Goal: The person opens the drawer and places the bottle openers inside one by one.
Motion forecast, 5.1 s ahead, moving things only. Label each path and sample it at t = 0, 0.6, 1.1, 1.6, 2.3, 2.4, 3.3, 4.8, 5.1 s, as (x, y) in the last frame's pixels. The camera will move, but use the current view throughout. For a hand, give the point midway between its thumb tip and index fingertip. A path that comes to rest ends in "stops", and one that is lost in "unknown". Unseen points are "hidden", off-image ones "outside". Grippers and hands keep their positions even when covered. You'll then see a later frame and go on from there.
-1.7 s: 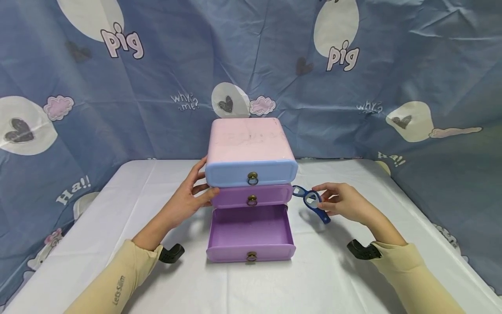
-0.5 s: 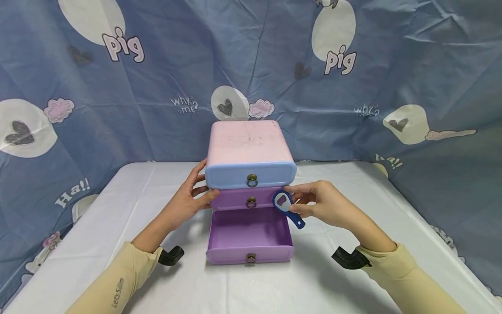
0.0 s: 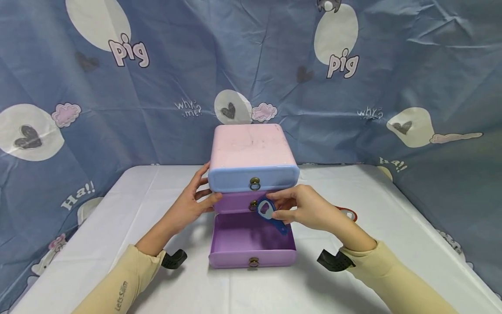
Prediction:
blue bottle opener: (269, 213) (249, 227) (239, 235) (236, 240) (233, 243) stops
right hand: (264, 208) (241, 221) (231, 230) (226, 236) (226, 238) (227, 239) (250, 226) (336, 180) (341, 185)

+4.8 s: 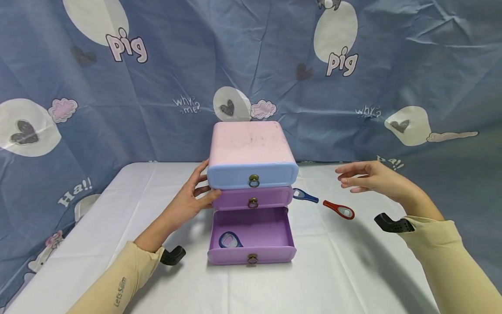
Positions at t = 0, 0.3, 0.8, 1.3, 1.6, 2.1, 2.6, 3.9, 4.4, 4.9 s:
red bottle opener: (340, 209) (340, 209) (340, 209) (340, 209) (340, 209) (341, 210) (340, 211) (339, 216) (337, 214) (328, 214)
right hand: (335, 178) (339, 183) (338, 192) (336, 198) (334, 200) (334, 208) (336, 212) (335, 215) (334, 211) (324, 212)

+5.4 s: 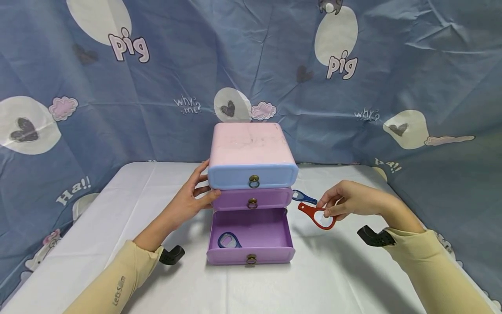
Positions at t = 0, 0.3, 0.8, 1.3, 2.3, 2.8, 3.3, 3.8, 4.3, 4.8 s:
red bottle opener: (318, 216) (311, 216) (300, 218) (288, 222) (267, 231) (258, 236) (252, 237) (247, 239) stops
right hand: (316, 215) (309, 215) (298, 216) (285, 219) (263, 228) (256, 232) (250, 233) (248, 233) (249, 231) (259, 219)

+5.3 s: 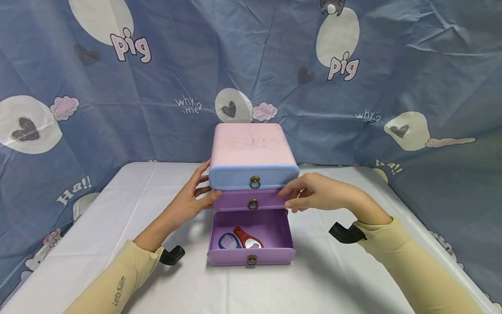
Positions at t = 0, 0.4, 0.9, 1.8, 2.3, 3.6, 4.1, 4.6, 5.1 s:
right hand: (279, 203) (293, 192) (303, 177) (304, 175) (304, 179) (295, 195) stops

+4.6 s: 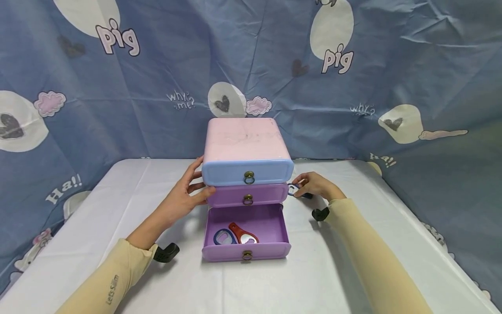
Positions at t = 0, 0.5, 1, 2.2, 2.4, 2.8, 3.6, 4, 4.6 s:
blue bottle opener: (297, 191) (298, 191) (298, 192) (304, 189) (308, 188) (313, 188) (311, 187) (306, 191) (303, 194)
right hand: (288, 190) (290, 190) (293, 189) (299, 187) (303, 186) (308, 184) (306, 184) (302, 188) (298, 193)

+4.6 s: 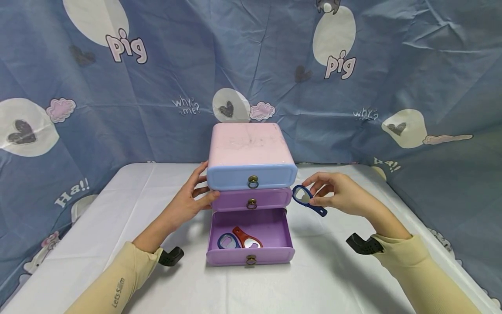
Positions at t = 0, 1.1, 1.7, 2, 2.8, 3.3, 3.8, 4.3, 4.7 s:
blue bottle opener: (307, 198) (301, 207) (288, 214) (281, 219) (270, 233) (268, 234) (263, 233) (262, 233) (258, 230)
right hand: (302, 197) (295, 203) (283, 211) (275, 216) (263, 230) (260, 232) (257, 231) (255, 231) (248, 250)

